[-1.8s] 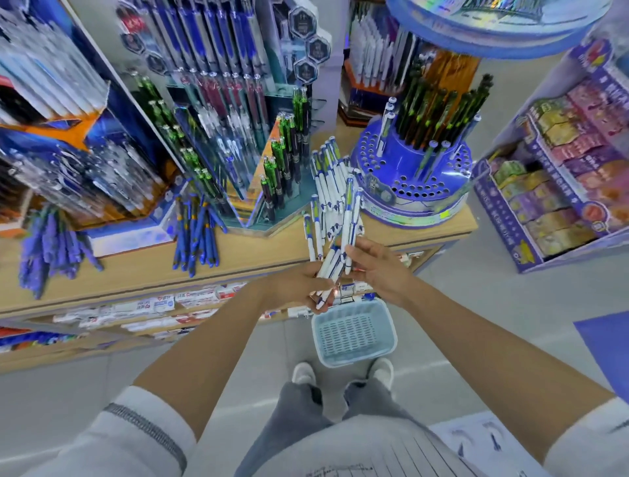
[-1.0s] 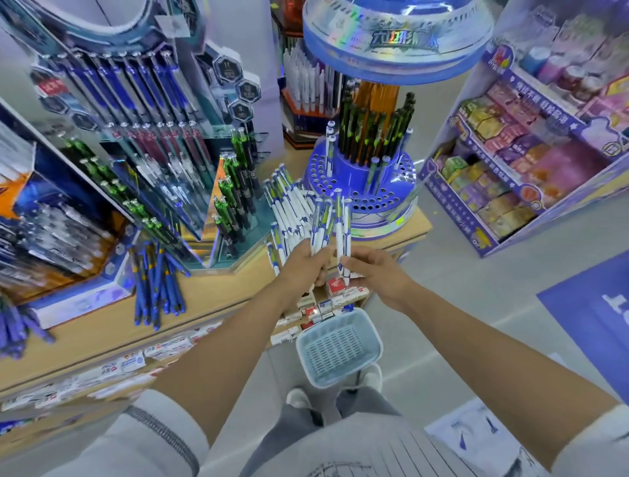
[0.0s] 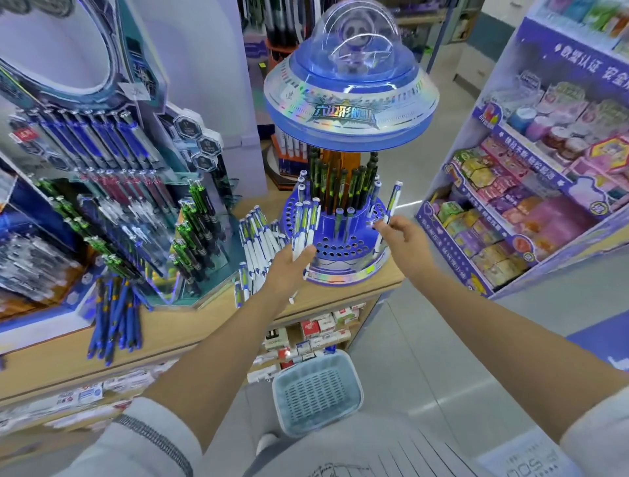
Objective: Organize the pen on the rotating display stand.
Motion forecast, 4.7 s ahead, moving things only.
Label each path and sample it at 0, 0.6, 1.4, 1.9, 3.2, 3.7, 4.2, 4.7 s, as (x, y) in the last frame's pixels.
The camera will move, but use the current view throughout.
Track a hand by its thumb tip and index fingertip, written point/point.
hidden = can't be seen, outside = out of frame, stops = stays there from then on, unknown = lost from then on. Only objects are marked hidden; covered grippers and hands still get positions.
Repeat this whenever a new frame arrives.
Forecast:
bunch of white pens: (305, 231) (300, 235) (324, 239) (360, 242) (374, 224) (382, 225) (368, 230) (364, 231)
white pen with green and blue grip: (386, 218) (379, 228) (395, 206) (409, 205) (379, 204) stops
white pen with green and blue grip: hidden hidden hidden hidden hidden (388, 219) (404, 191) (392, 203)
left hand: (312, 244)/(318, 256) (308, 245)/(300, 244) (336, 252)/(331, 264) (374, 258)/(365, 269) (385, 235)/(388, 243) (393, 235)/(396, 242) (381, 240)/(379, 244) (378, 241)/(374, 244)
right hand: (377, 221)/(377, 237) (371, 234)/(374, 248) (391, 215)/(393, 214) (407, 211)/(404, 212) (381, 214)/(380, 210) (390, 213)/(391, 218) (403, 194)/(406, 193) (385, 205)/(397, 199)

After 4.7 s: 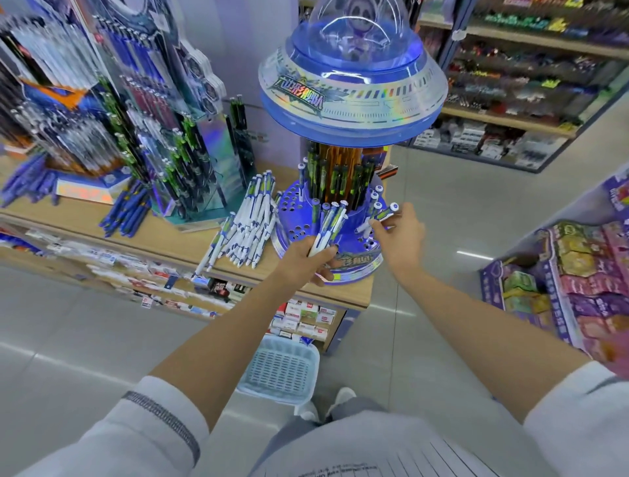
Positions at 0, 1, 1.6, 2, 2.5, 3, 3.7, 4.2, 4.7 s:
bunch of white pens: (328, 231) (317, 229) (310, 225) (316, 224) (325, 223) (324, 225) (340, 226) hidden hidden
white pen with green and blue grip: (378, 220) (368, 221) (364, 216) (363, 216) hidden hidden hidden hidden hidden
left hand: (334, 246)/(335, 250) (318, 245)/(320, 248) (308, 242)/(313, 245) (314, 240)/(318, 245) (325, 239)/(330, 243) (320, 238)/(319, 249) (334, 239)/(344, 246) (332, 239)/(340, 248) (338, 238)/(342, 244)
right hand: (371, 218)/(386, 218) (366, 220)/(374, 221) (362, 210)/(367, 221) (364, 210)/(367, 220) (391, 213)/(385, 219) (372, 216)/(383, 214) (385, 224)/(381, 225) (381, 226)/(378, 226) (376, 226)/(383, 227)

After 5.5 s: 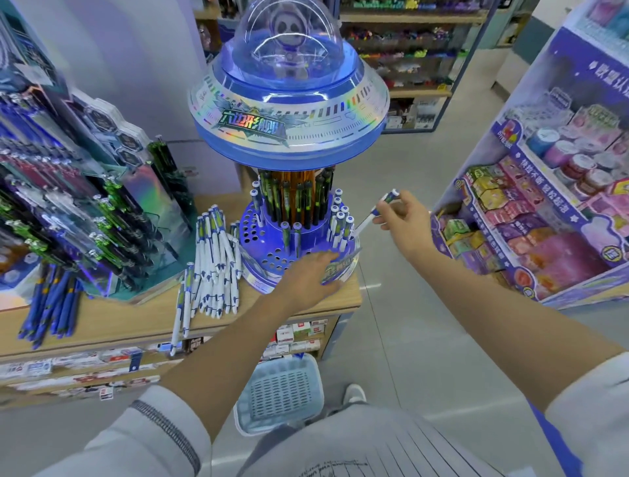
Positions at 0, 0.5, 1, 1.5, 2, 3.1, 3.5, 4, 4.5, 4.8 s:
white pen with green and blue grip: (374, 214) (349, 227) (343, 231) hidden hidden hidden hidden hidden hidden hidden
white pen with green and blue grip: hidden hidden hidden hidden hidden (217, 341) (262, 341) (366, 266) (354, 272) (353, 269)
white pen with green and blue grip: hidden hidden (177, 309) (177, 309) (180, 290) (216, 304) (265, 298) (329, 255) (323, 255) (318, 256)
left hand: (341, 278)/(337, 249) (338, 276)/(331, 253) (260, 271)/(259, 274) (186, 323)/(166, 312) (185, 308)/(175, 308) (203, 336)/(204, 341) (249, 321)/(248, 324) (323, 274)/(323, 278) (322, 271)/(325, 271) (321, 269)/(330, 266)
right hand: (380, 204)/(383, 204) (352, 231)/(352, 223) (339, 232)/(339, 237) (233, 313)/(234, 302) (225, 299)/(236, 286) (204, 302)/(207, 307) (252, 307)/(250, 304) (370, 245)/(367, 257) (352, 252)/(349, 255) (355, 250)/(352, 253)

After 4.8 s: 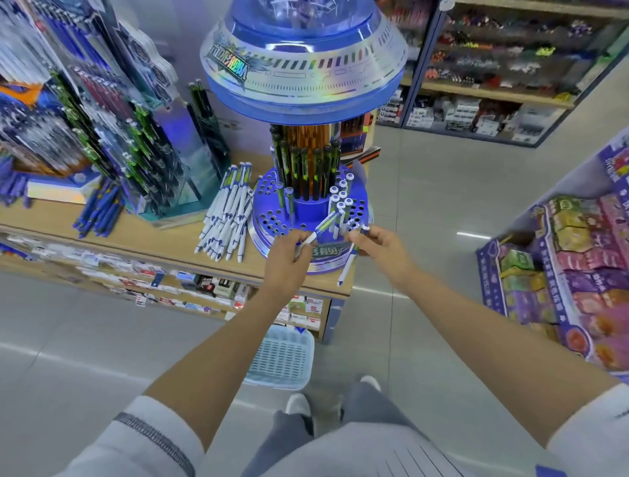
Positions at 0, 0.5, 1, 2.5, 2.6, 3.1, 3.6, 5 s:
white pen with green and blue grip: (352, 257) (361, 189) (339, 212) (340, 217) (340, 217) (340, 217) (340, 217) hidden
white pen with green and blue grip: (317, 232) (316, 217) (328, 221) (333, 222) (333, 222) (333, 222) (333, 222) hidden
left hand: (308, 242)/(317, 242) (323, 237)/(328, 236) (340, 242)/(346, 239) (335, 243)/(313, 229) (335, 243)/(312, 228) (323, 247)/(308, 229) (299, 247)/(292, 224) (255, 252)/(267, 216)
right hand: (349, 234)/(346, 236) (370, 171)/(369, 176) (351, 216)/(351, 210) (352, 209)/(350, 208) (351, 212)/(345, 212) (354, 240)/(346, 219) (344, 249)/(338, 225) (295, 261)/(317, 235)

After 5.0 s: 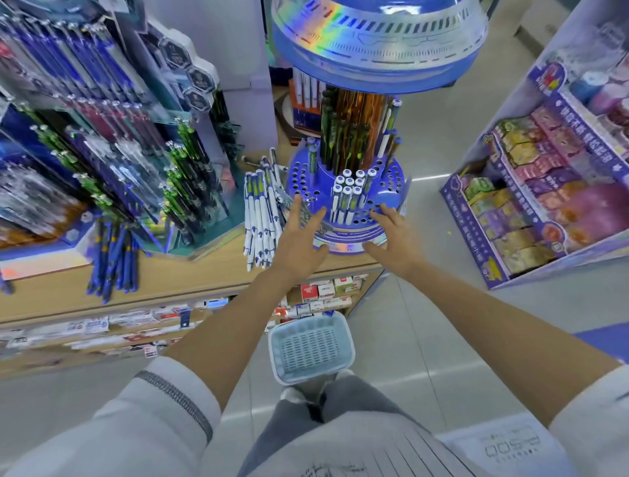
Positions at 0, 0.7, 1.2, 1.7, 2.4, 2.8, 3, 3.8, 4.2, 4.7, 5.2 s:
handful of white pens: (263, 216) (263, 216) (263, 216) (255, 216) (258, 219) (255, 218) (253, 219) (250, 225) (262, 218) (286, 200) (290, 192)
white pen with green and blue grip: hidden hidden hidden hidden hidden hidden hidden (272, 244) (281, 237) (380, 195) (379, 175)
left hand: (325, 246)/(323, 207) (296, 245)/(292, 214) (249, 258)/(242, 253) (256, 228)/(248, 242) (261, 212)/(251, 241) (253, 229)/(248, 238) (245, 237)/(246, 239) (262, 231)/(257, 245) (273, 227)/(279, 239) (294, 208)/(295, 215) (296, 203)/(300, 211)
right hand: (365, 241)/(373, 210) (351, 239)/(358, 215) (277, 252)/(289, 249) (277, 240)/(286, 243) (278, 229)/(281, 242) (276, 229)/(276, 239) (275, 232)/(276, 241) (269, 250)/(272, 259) (280, 248)/(274, 247) (364, 211)/(364, 209) (371, 186)/(372, 183)

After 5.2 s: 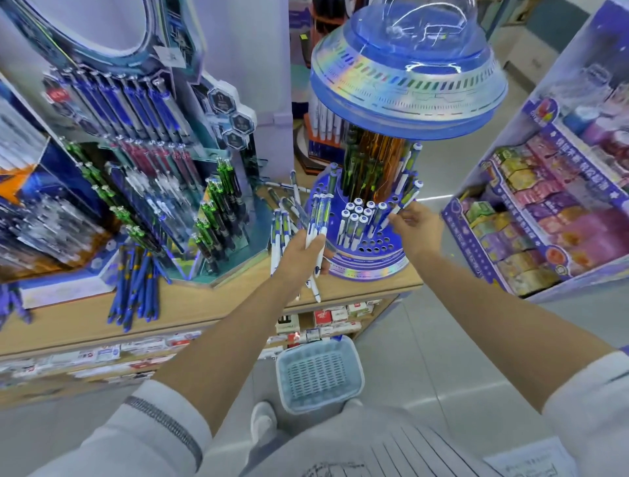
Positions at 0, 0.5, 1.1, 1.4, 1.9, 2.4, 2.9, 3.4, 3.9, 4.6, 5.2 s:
handful of white pens: (317, 224) (317, 224) (321, 234) (333, 253) (326, 240) (322, 237) (343, 251) (351, 244) (345, 235) hidden hidden
white pen with green and blue grip: (399, 207) (391, 220) (384, 219) (384, 219) (384, 219) hidden hidden hidden hidden hidden hidden
white pen with green and blue grip: hidden hidden hidden (334, 268) (411, 225) (394, 224) (390, 226) hidden hidden hidden hidden
white pen with green and blue grip: hidden hidden hidden hidden hidden hidden (350, 252) (396, 242) (405, 229) hidden hidden
left hand: (320, 233)/(324, 241) (319, 233)/(321, 241) (321, 244)/(323, 251) (337, 261)/(340, 266) (326, 254)/(328, 264) (319, 248)/(329, 259) (340, 265)/(345, 275) (347, 256)/(358, 259) (337, 241)/(350, 251) (364, 249)/(360, 252) (335, 265)/(336, 226)
right hand: (390, 216)/(391, 213) (385, 227)/(391, 227) (385, 231)/(388, 238) (344, 253)/(343, 254) (416, 221)/(421, 222) (396, 226)/(407, 221) (359, 253)/(357, 253) (416, 234)/(422, 233) (406, 225)/(416, 220) (387, 233)/(388, 239) (378, 229)/(382, 235)

